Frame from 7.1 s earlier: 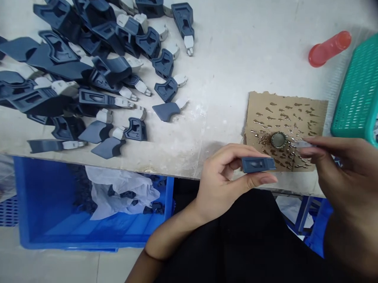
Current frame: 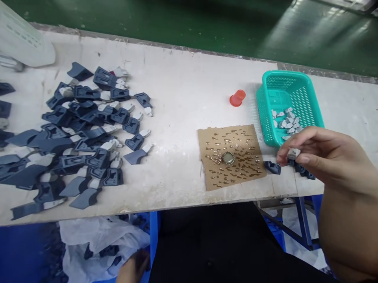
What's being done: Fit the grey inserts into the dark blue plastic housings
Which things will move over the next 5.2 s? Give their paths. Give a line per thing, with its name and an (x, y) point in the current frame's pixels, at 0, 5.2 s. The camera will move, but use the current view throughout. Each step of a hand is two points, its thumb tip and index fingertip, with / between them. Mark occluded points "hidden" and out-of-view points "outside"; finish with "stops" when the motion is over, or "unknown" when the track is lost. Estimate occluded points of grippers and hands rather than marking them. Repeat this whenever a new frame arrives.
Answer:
left hand: (153, 253)/(148, 264) (153, 224)/(147, 215)
right hand: (288, 156)/(290, 150) (305, 157)/(294, 147)

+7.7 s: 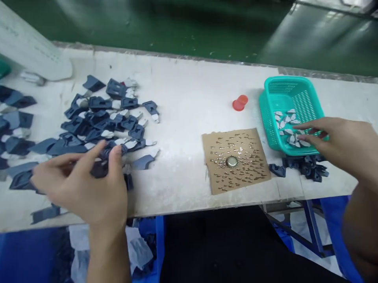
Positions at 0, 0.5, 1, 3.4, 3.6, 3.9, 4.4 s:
grey plastic insert: hidden (290, 140) (302, 152) hidden hidden hidden hidden
grey plastic insert: hidden hidden hidden hidden hidden (290, 134) (280, 161)
left hand: (124, 148)/(104, 140) (158, 229)/(156, 226) (160, 229)/(154, 231) unknown

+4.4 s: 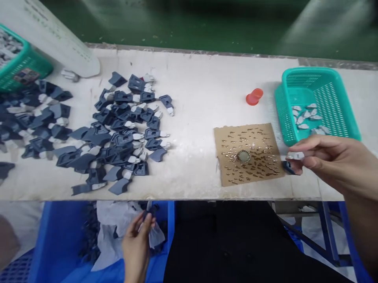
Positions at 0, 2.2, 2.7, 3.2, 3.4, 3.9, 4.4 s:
grey plastic insert: (295, 156) (165, 139) stops
dark blue plastic housing: (148, 214) (151, 140) stops
grey plastic insert: hidden hidden (314, 127) (326, 143) (290, 151) (246, 156) (253, 177)
dark blue plastic housing: hidden hidden hidden hidden (142, 227) (156, 232) (233, 183)
right hand: (293, 161)/(290, 152) (310, 129)/(306, 125) (312, 132)/(311, 126) (323, 147)/(321, 138) (292, 153)/(289, 148) (249, 160)/(246, 159) (260, 180)/(267, 181)

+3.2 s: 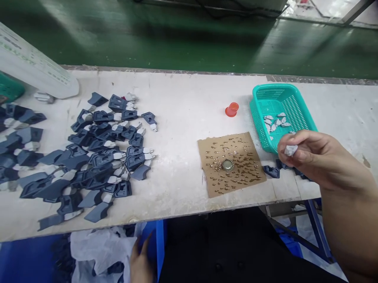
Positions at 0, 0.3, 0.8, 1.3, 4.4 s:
grey plastic insert: (290, 150) (264, 159) (229, 166) (230, 188) hidden
dark blue plastic housing: hidden (129, 255) (142, 259) (216, 195) hidden
left hand: (153, 247)/(151, 232) (129, 243)/(133, 231) (136, 255)/(126, 232) (208, 188)/(197, 185) (153, 221)/(156, 213)
right hand: (288, 154)/(287, 146) (266, 161)/(263, 156) (233, 169)/(229, 169) (237, 190)/(240, 193) (275, 128)/(274, 128)

